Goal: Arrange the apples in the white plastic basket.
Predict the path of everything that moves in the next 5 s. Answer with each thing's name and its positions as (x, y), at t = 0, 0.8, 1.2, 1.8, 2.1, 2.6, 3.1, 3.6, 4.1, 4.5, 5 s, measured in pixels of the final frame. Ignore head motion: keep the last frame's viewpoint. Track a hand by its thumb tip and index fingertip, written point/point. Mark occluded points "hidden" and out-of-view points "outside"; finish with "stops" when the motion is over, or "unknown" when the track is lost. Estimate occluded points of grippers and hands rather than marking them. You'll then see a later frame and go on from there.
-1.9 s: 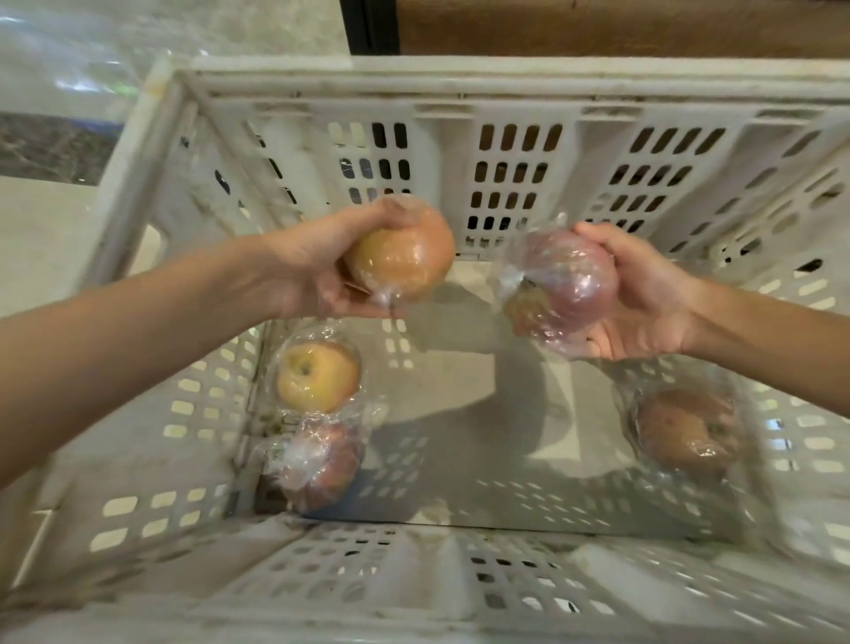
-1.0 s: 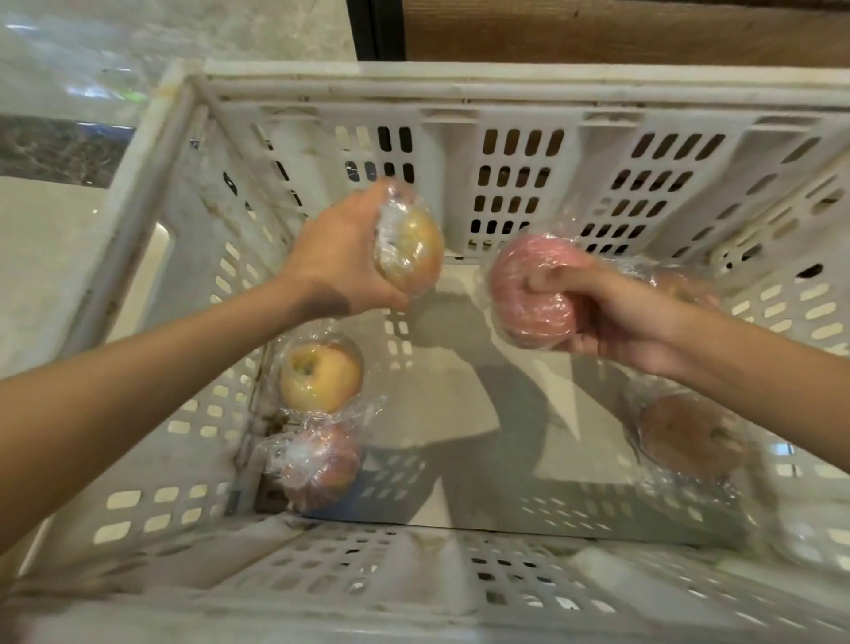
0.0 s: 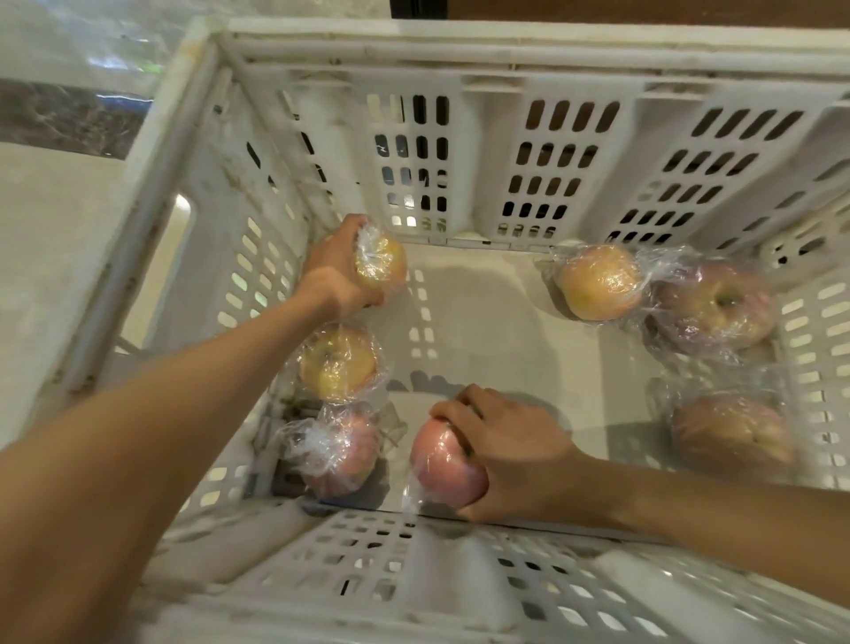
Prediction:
yellow and blush wrapped apple: (599, 281) (599, 281) (594, 284) (756, 232) outside outside outside outside outside outside (574, 346)
large pink-green wrapped apple: (713, 307) (713, 307) (713, 307) (706, 296) (703, 291) (744, 297) (739, 307) (670, 282) (837, 258) (748, 263) (483, 241)
left hand: (390, 296)/(367, 221) (395, 268)/(356, 201) (437, 245)/(433, 203) (595, 296)/(611, 226) (675, 330)/(697, 265) (697, 350)/(716, 254) (686, 367)/(716, 262) (644, 248)/(626, 295) (622, 234)/(627, 275) (544, 328)/(553, 273) (479, 295)/(491, 195)
right hand: (440, 511)/(429, 408) (443, 444)/(424, 373) (581, 323)/(583, 253) (779, 168)/(672, 210) outside/(783, 283) outside (831, 363)/outside outside outside outside/(762, 301) (534, 382)/(549, 303)

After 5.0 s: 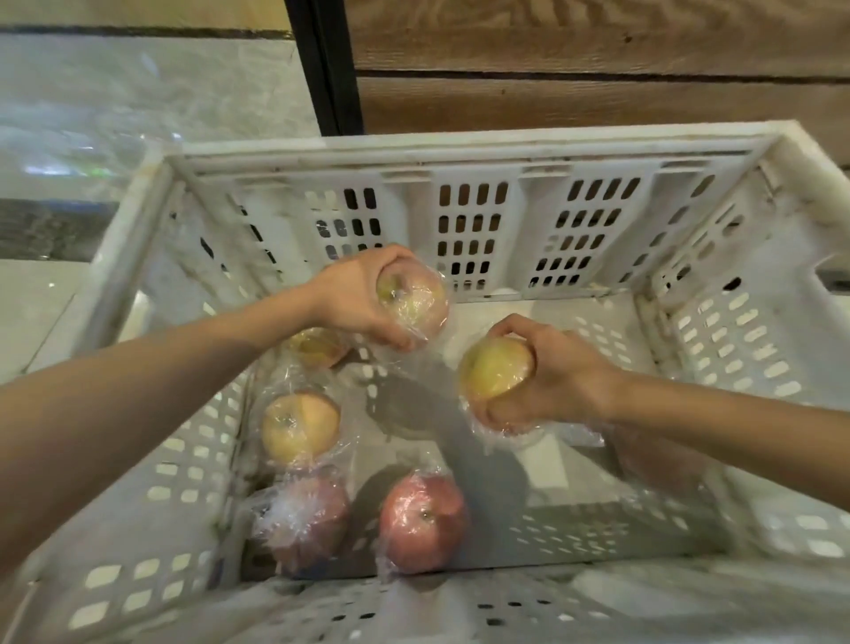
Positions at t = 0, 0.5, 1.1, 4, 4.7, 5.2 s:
yellow and blush wrapped apple: (497, 376) (429, 412) (405, 418) stops
large pink-green wrapped apple: (409, 300) (421, 316) stops
dull red loosely wrapped apple: (657, 457) (657, 457) (657, 457) (514, 438) (517, 507) (530, 511)
left hand: (421, 346)/(421, 260) (435, 353)/(418, 280) (429, 349)/(409, 271) (275, 372)/(252, 341) (259, 361)/(242, 333) unknown
right hand: (477, 415)/(481, 345) (411, 449)/(444, 375) (389, 461)/(401, 382) (531, 498)/(485, 432) (533, 543)/(488, 467) unknown

